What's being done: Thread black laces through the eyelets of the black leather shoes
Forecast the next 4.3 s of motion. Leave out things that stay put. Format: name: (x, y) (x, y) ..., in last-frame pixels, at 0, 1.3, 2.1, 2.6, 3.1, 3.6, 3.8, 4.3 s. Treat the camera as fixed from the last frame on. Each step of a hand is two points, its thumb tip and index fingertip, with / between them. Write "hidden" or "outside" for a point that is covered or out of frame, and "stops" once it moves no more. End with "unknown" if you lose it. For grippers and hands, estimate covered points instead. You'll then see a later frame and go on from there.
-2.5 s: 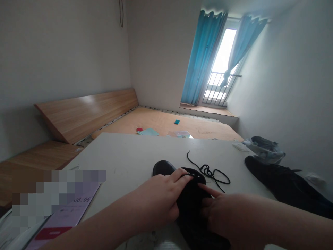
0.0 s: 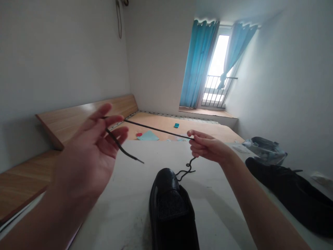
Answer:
black leather shoe: (172, 212) (174, 219) (174, 219) (174, 220) (174, 220) (172, 215) (172, 213) (169, 207)
black shoelace: (161, 131) (177, 168) (187, 169) (190, 175) (189, 176) (191, 181) (185, 180) (152, 160)
left hand: (111, 118)/(121, 110) (179, 194)/(179, 198) (179, 198)/(181, 196) (179, 196)/(181, 195) (179, 196)/(181, 196) (175, 178)/(177, 181) (176, 172)/(178, 175) (123, 137)/(96, 88)
right hand: (193, 137)/(190, 138) (177, 163)/(181, 169) (186, 177)/(194, 187) (184, 196)/(191, 200) (183, 194)/(190, 199) (184, 175)/(180, 181) (180, 175)/(180, 182) (204, 128)/(204, 145)

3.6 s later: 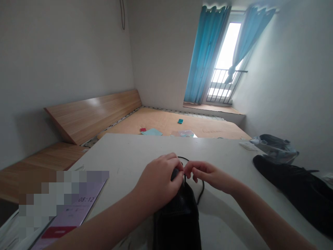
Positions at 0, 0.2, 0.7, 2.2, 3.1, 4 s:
black leather shoe: (177, 212) (178, 211) (176, 205) (176, 212) (177, 214) (180, 214)
black shoelace: (197, 177) (191, 176) (158, 152) (144, 185) (163, 184) (182, 177)
left hand: (181, 173)/(182, 177) (182, 167)/(184, 171) (125, 126)/(91, 63) (148, 169)/(151, 175) (158, 184)/(162, 184) (173, 147)/(169, 150)
right hand: (190, 170)/(185, 177) (186, 170)/(185, 178) (218, 119)/(216, 138) (157, 178)/(163, 189) (171, 194)/(163, 188) (184, 143)/(187, 157)

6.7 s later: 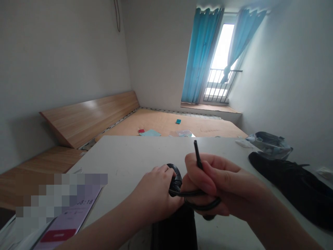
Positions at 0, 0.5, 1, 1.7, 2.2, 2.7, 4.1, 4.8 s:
black shoelace: (190, 193) (191, 189) (199, 185) (194, 163) (177, 177) (167, 181) (164, 185) (164, 186)
right hand: (199, 158)/(213, 192) (198, 153)/(212, 186) (203, 150)/(217, 182) (203, 140)/(201, 160) (226, 114)/(221, 116) (196, 138)/(195, 143) (174, 188)/(169, 192) (169, 192)/(170, 196)

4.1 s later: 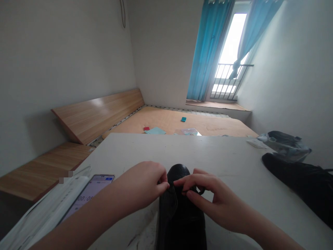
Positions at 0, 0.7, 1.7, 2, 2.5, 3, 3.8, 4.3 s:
black leather shoe: (181, 210) (183, 212) (188, 218) (188, 217) (188, 217) (193, 217) stops
black shoelace: (176, 187) (175, 188) (201, 191) (202, 191) (198, 186) (205, 181) (208, 189) (196, 180)
left hand: (167, 184)/(162, 192) (170, 184)/(170, 192) (199, 201)/(198, 197) (196, 200)/(197, 196) (196, 201)/(195, 202) (198, 165)/(199, 180) (199, 159)/(199, 163) (195, 155)/(193, 157)
right hand: (187, 193)/(182, 197) (181, 195)/(182, 200) (217, 199)/(215, 214) (218, 199)/(215, 215) (212, 201)/(209, 216) (200, 179)/(204, 198) (211, 156)/(208, 170) (196, 161)/(191, 161)

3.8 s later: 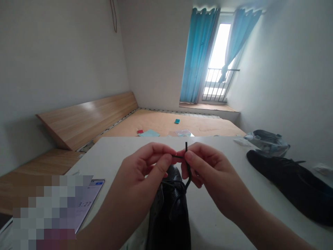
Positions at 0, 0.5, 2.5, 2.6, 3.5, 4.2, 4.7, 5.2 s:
black shoelace: (180, 179) (174, 174) (173, 193) (178, 171) (171, 178) (172, 186) (170, 186) (169, 186)
left hand: (174, 155)/(175, 159) (174, 153)/(173, 155) (170, 181)/(177, 183) (170, 179)/(175, 183) (146, 126)/(139, 145) (150, 193)/(146, 209) (149, 195)/(139, 207) (152, 197)/(138, 206)
right hand: (181, 151)/(181, 164) (175, 158)/(171, 158) (168, 198)/(181, 213) (178, 150)/(179, 163) (202, 126)/(202, 132) (200, 200)/(201, 206) (196, 200)/(198, 205) (187, 200)/(191, 203)

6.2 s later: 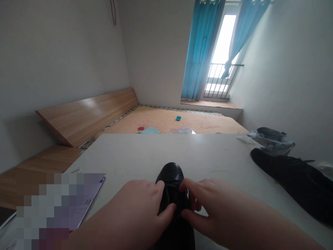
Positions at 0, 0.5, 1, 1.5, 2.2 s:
black shoelace: (173, 190) (177, 191) (190, 195) (186, 178) (194, 178)
left hand: (173, 201)/(166, 205) (162, 205)/(169, 210) (163, 203)/(172, 208) (176, 170)/(174, 176) (187, 171)/(200, 168)
right hand: (189, 211)/(189, 208) (193, 201)/(188, 209) (199, 183)/(197, 195) (187, 159)/(188, 160) (191, 176)/(200, 181)

